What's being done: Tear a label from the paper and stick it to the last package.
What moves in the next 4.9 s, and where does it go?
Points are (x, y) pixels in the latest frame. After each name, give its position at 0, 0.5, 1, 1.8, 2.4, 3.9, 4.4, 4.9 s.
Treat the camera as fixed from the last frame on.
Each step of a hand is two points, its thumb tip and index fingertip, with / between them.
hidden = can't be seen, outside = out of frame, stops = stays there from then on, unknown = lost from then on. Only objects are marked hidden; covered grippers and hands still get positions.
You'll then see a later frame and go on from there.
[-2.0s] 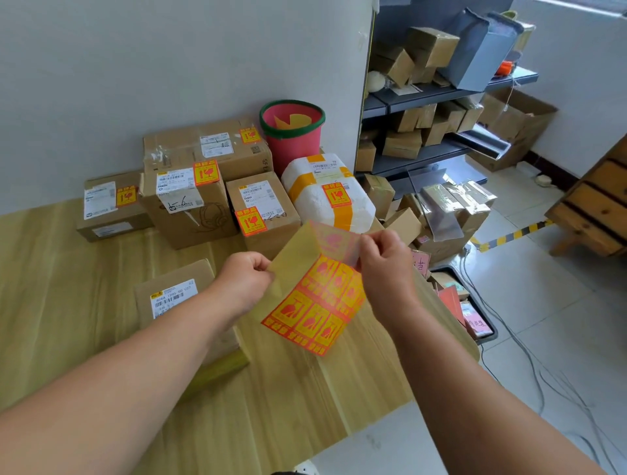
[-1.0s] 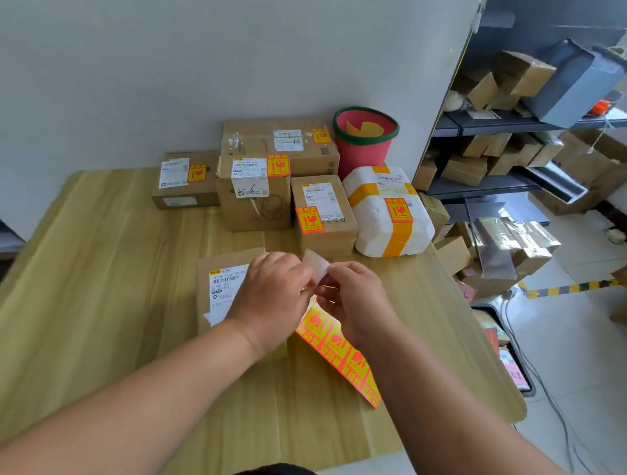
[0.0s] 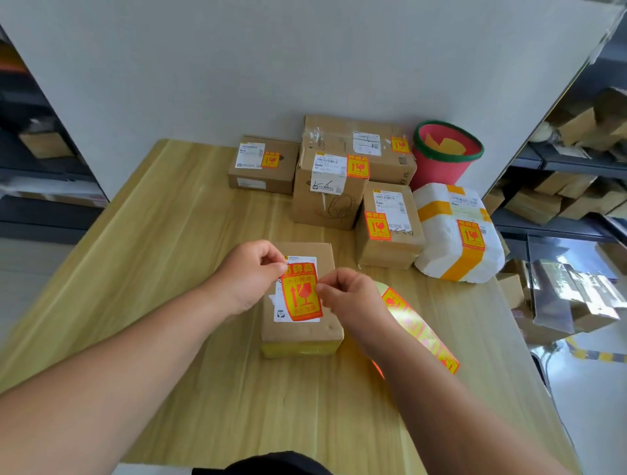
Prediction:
single red-and-yellow fragile label: (301, 291) (282, 307) (280, 310) (278, 314) (282, 313) (280, 313) (279, 315) (275, 312)
left hand: (283, 264)/(284, 267) (257, 304)/(259, 292) (263, 322)/(263, 301) (259, 306)/(262, 295) (269, 333)/(268, 313) (274, 338)/(274, 308) (265, 369)/(264, 343) (283, 334)/(273, 316)
right hand: (317, 283)/(314, 291) (298, 302)/(293, 308) (295, 305)/(291, 310) (289, 307)/(291, 311) (276, 322)/(286, 307) (283, 345)/(286, 307) (296, 373)/(299, 344) (310, 340)/(330, 316)

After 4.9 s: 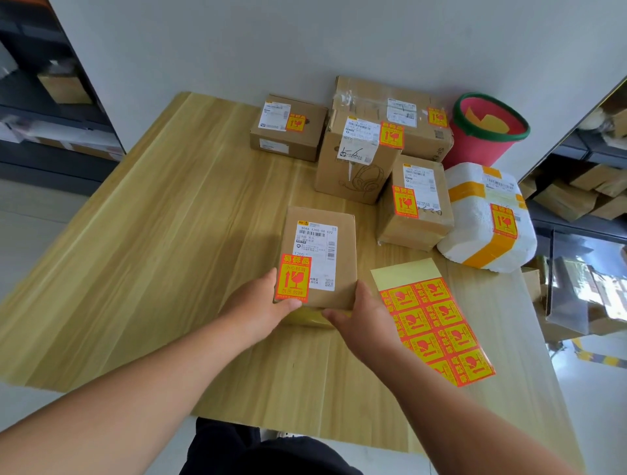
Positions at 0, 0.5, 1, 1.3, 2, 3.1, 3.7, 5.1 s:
sheet of red-and-yellow fragile stickers: (432, 322) (432, 322) hidden hidden hidden (420, 320) (483, 339) (498, 340)
single red-and-yellow fragile label: (293, 277) (206, 199) (176, 108) (192, 94) (208, 93) stops
small cardboard box with yellowish tape: (316, 261) (237, 192) (206, 112) (218, 101) (231, 103) stops
left hand: (300, 300)/(291, 281) (210, 219)/(207, 203) (176, 118)/(177, 106) (193, 101)/(190, 89) (211, 107)/(188, 75) (406, 265)/(399, 217) (452, 298)/(446, 253) (411, 229)/(405, 191)
right hand: (327, 309)/(349, 288) (241, 222)/(262, 213) (202, 128)/(224, 124) (213, 112)/(231, 112) (228, 110)/(251, 96) (427, 319)/(425, 297) (489, 372)/(497, 353) (476, 239)/(499, 209)

